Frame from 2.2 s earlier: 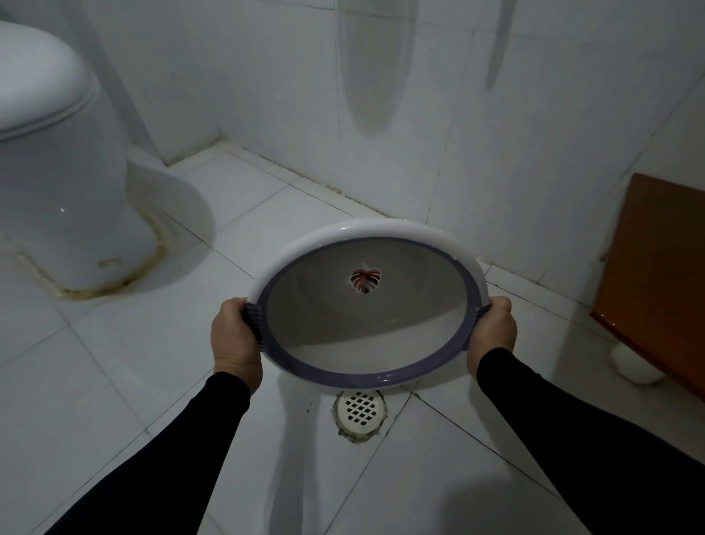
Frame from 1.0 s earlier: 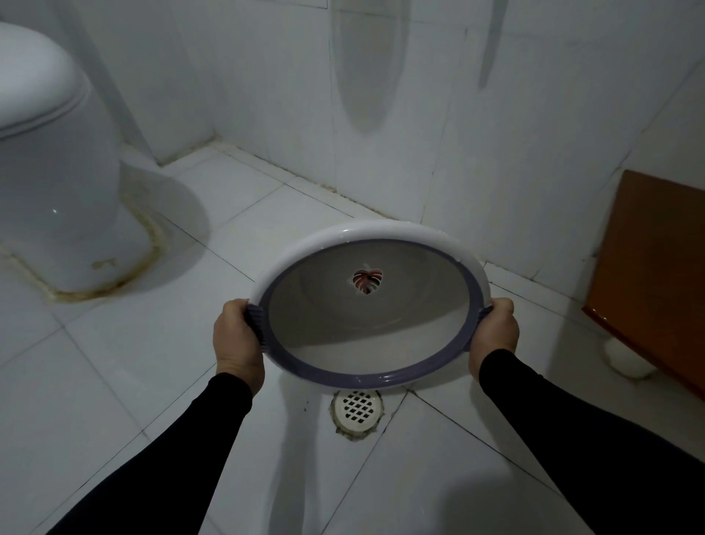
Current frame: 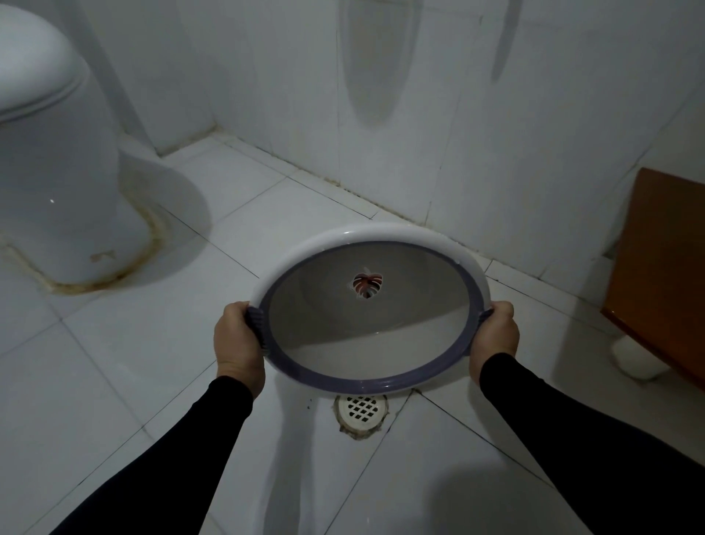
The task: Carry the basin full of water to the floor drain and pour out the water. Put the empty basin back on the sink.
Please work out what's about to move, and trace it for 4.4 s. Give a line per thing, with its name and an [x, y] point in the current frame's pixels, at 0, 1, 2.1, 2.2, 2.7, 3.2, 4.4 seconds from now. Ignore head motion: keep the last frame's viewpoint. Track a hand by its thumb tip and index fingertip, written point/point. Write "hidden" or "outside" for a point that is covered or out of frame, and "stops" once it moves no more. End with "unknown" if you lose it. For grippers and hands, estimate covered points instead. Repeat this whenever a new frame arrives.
white basin with purple rim: [369, 309] [321, 245] hidden hidden hidden hidden hidden
left hand: [243, 308]/[255, 316] [209, 207]/[227, 232] unknown
right hand: [489, 309]/[470, 316] [418, 190]/[408, 226] unknown

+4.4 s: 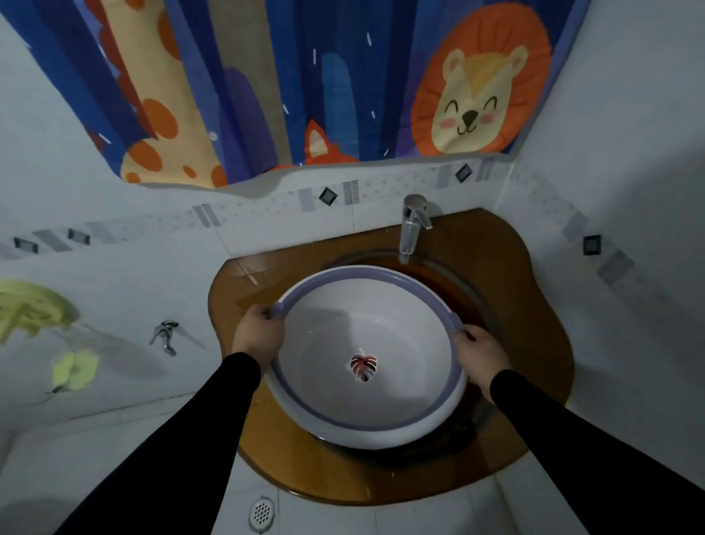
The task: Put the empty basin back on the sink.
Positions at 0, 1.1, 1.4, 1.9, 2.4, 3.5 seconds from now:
white basin with purple rim: [365, 356] [385, 346] stops
left hand: [279, 301]/[279, 311] [312, 322]/[308, 317] [310, 325]/[306, 319] [311, 335]/[303, 321] [310, 331]/[306, 321] [308, 329]/[307, 323]
right hand: [455, 325]/[454, 325] [462, 332]/[468, 328] [462, 331]/[469, 327] [464, 325]/[470, 316] [465, 329]/[468, 328] [464, 329]/[470, 324]

